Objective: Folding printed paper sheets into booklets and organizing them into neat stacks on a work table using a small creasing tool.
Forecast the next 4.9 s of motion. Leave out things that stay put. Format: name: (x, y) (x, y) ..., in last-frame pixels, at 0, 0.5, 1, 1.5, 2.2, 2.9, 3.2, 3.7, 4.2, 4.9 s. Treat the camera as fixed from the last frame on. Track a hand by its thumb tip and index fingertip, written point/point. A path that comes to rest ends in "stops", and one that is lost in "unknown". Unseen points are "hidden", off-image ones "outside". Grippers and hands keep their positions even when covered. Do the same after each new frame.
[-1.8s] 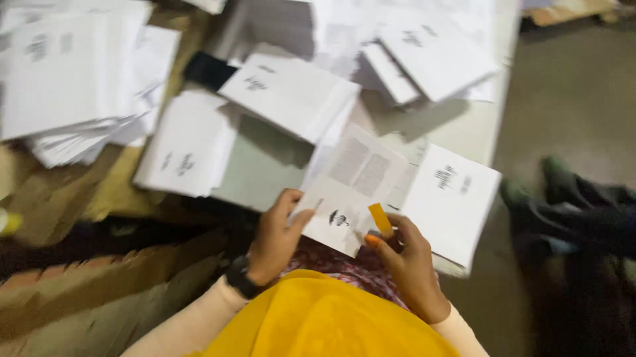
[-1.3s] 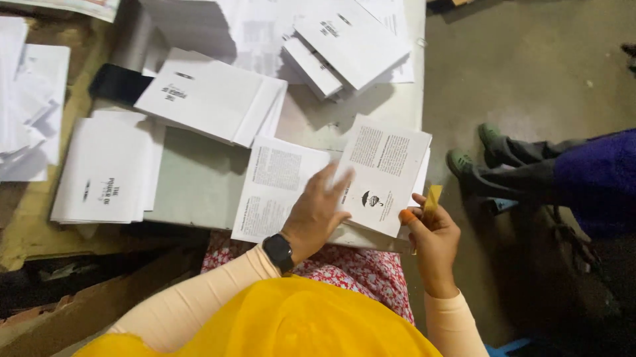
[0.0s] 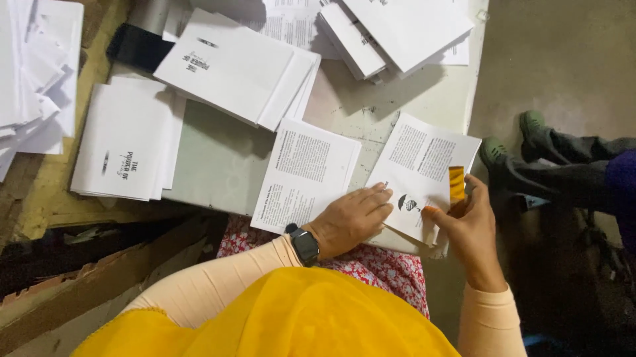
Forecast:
small flat yellow creasing tool: (456, 186) (460, 184) (461, 184) (456, 187) (382, 215) (383, 150) (387, 162) (398, 171) (410, 181) (379, 186)
folded sheet with umbrella illustration: (421, 178) (422, 176) (424, 176) (421, 176) (415, 172) (426, 171) (421, 173) (409, 181) (400, 179) (417, 171)
left hand: (385, 221)/(392, 204) (384, 228)/(409, 221) (384, 230)/(409, 225) (389, 240)/(405, 227) (383, 240)/(393, 237) (389, 234)/(398, 229) (392, 238)/(398, 231) (384, 237)/(384, 242) (389, 241)/(395, 235) (383, 231)/(386, 221)
right hand: (425, 209)/(466, 177) (428, 207)/(465, 173) (428, 207)/(461, 175) (424, 209)/(458, 178) (396, 213)/(372, 184) (405, 146)/(384, 129) (397, 168)/(380, 145) (366, 228)/(347, 208) (391, 185)/(398, 174) (384, 184)/(382, 181)

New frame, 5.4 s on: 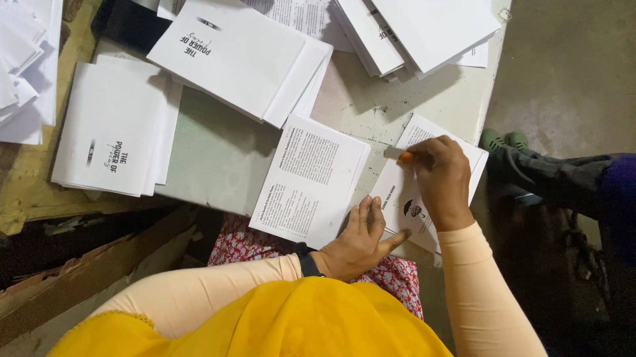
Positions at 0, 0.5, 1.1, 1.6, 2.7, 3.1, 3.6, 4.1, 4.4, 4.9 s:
small flat yellow creasing tool: (396, 155) (438, 101) (388, 195) hidden (512, 238) (518, 242) (499, 235) (494, 229) (354, 211) (342, 203)
folded sheet with umbrella illustration: (422, 183) (418, 189) (428, 189) (429, 186) (381, 165) (418, 193) hidden hidden hidden hidden
stack of folded booklets with title page: hidden hidden hidden hidden (456, 193) (462, 194) (437, 196) (438, 196) (450, 194) (450, 194)
left hand: (388, 243)/(410, 230) (383, 245)/(411, 232) (382, 172)/(391, 168) (384, 175)/(393, 169) (351, 177)/(351, 157) (408, 207)/(410, 181) (358, 214)/(366, 181) (263, 211)/(265, 186) (253, 198)/(254, 176) (258, 208)/(258, 182)
right hand: (413, 150)/(411, 152) (438, 110)/(449, 109) (387, 198)/(384, 192) (405, 237)/(404, 231) (491, 232)/(501, 230) (497, 235)/(504, 231) (468, 232)/(481, 228) (467, 237)/(472, 227) (347, 225)/(340, 219) (332, 213)/(323, 210)

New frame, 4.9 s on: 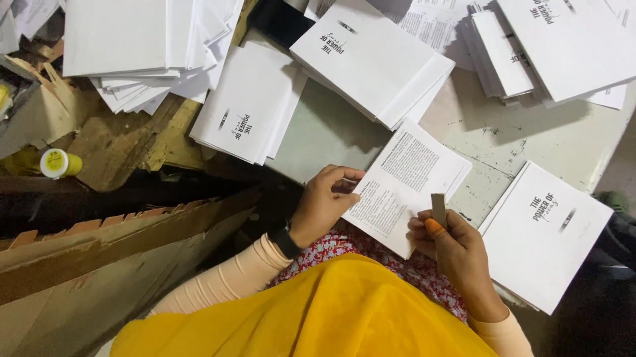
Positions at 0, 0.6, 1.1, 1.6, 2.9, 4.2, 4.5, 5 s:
small flat yellow creasing tool: (439, 212) hidden hidden (510, 236) (593, 272) (595, 260) stops
folded sheet with dense text: (407, 188) (435, 201) (434, 203) (429, 184) (515, 214) (535, 223) stops
left hand: (358, 198)/(363, 174) (400, 250)/(423, 234) (400, 249)/(420, 237) (375, 196)/(386, 177) (477, 244)/(478, 232) (489, 266)/(519, 267) (490, 268)/(519, 270) (488, 282)/(519, 272)
right hand: (427, 219)/(417, 215) (438, 219)/(430, 225) (438, 220)/(428, 218) (481, 226)/(476, 215) (557, 256)/(553, 250) (541, 252)/(567, 248) (539, 252)/(567, 249) (543, 251)/(585, 247)

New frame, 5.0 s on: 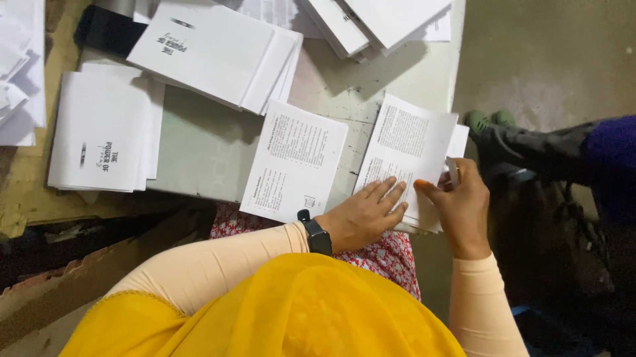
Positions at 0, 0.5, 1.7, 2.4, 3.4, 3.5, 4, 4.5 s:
small flat yellow creasing tool: (453, 173) (382, 163) (390, 87) (372, 150) (370, 206) (395, 191) (365, 175) (377, 126)
folded sheet with dense text: (405, 161) (404, 154) (397, 160) (402, 154) (400, 156) (399, 159) (402, 154) (399, 149)
left hand: (389, 225)/(407, 207) (383, 222)/(401, 213) (383, 217)/(406, 208) (371, 155)/(370, 151) (356, 199)/(378, 133) (354, 195)/(375, 138) (350, 206)/(352, 200) (351, 211)/(352, 201)
right hand: (418, 182)/(447, 167) (390, 167)/(389, 163) (398, 93)/(404, 93) (381, 151)/(378, 158) (378, 212)/(373, 206) (399, 197)/(398, 193) (369, 178)/(372, 172) (384, 127)/(388, 128)

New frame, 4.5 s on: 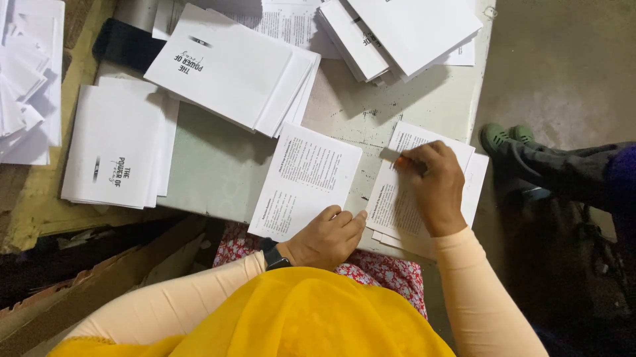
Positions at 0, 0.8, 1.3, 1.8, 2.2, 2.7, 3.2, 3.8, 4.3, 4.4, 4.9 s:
small flat yellow creasing tool: (394, 157) (427, 132) (442, 159) (491, 206) (416, 218) (447, 157) (439, 180) (428, 252) (502, 243) (496, 253) (532, 271)
folded sheet with dense text: (415, 183) (412, 191) (423, 203) (459, 221) (460, 215) (453, 216) (452, 210) (461, 212) (456, 221) (456, 217) (470, 226)
left hand: (363, 244)/(364, 233) (358, 229)/(367, 218) (387, 214)/(382, 198) (419, 226)/(416, 202) (404, 246)/(404, 242) (398, 253)/(405, 242) (403, 220)/(404, 216) (415, 184)/(423, 183) (395, 221)/(413, 205) (395, 230)/(409, 209) (402, 240)/(402, 214)
right hand: (400, 159)/(405, 159) (427, 134)/(436, 133) (446, 168)/(450, 167) (487, 214)/(499, 210) (419, 222)/(422, 216) (452, 161)/(457, 160) (443, 184)/(443, 183) (405, 253)/(398, 252) (496, 243)/(502, 242) (478, 243)/(490, 242) (488, 257)/(502, 252)

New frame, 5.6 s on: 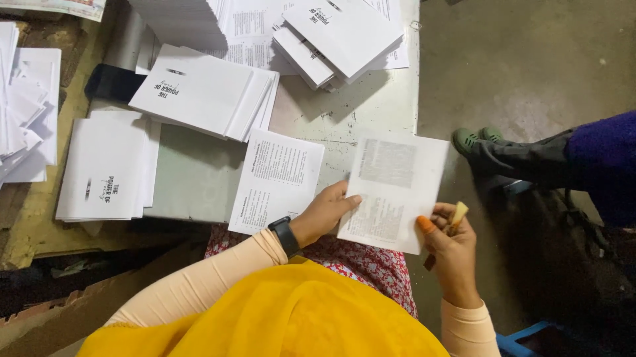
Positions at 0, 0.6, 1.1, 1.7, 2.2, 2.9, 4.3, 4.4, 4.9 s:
small flat yellow creasing tool: (454, 220) (446, 202) (460, 204) (430, 249) (430, 248) (426, 186) hidden hidden (310, 229)
stack of folded booklets with title page: (384, 168) (394, 186) (417, 181) (500, 192) (502, 192) (384, 171) (365, 174) stops
folded sheet with dense text: (394, 193) (302, 170) (298, 168) (317, 175) (333, 176) (335, 181) hidden hidden hidden
folded sheet with lists and small picture: (277, 182) (277, 182) (277, 182) (277, 182) (277, 182) (277, 182) (226, 185) (229, 185) (222, 206)
left hand: (359, 196)/(364, 191) (282, 180)/(280, 164) (277, 183)/(279, 166) (293, 189)/(299, 173) (311, 185)/(314, 167) (319, 190)/(321, 171) (229, 192)/(237, 181) (238, 195)/(240, 184) (221, 230)/(216, 202)
right hand: (419, 218)/(429, 209) (420, 200)/(426, 201) (430, 197)/(441, 188) (466, 203)/(443, 189) (473, 201)/(447, 188) (414, 182)/(419, 181) (311, 235)/(299, 213) (310, 235)/(299, 214) (309, 238)/(297, 219)

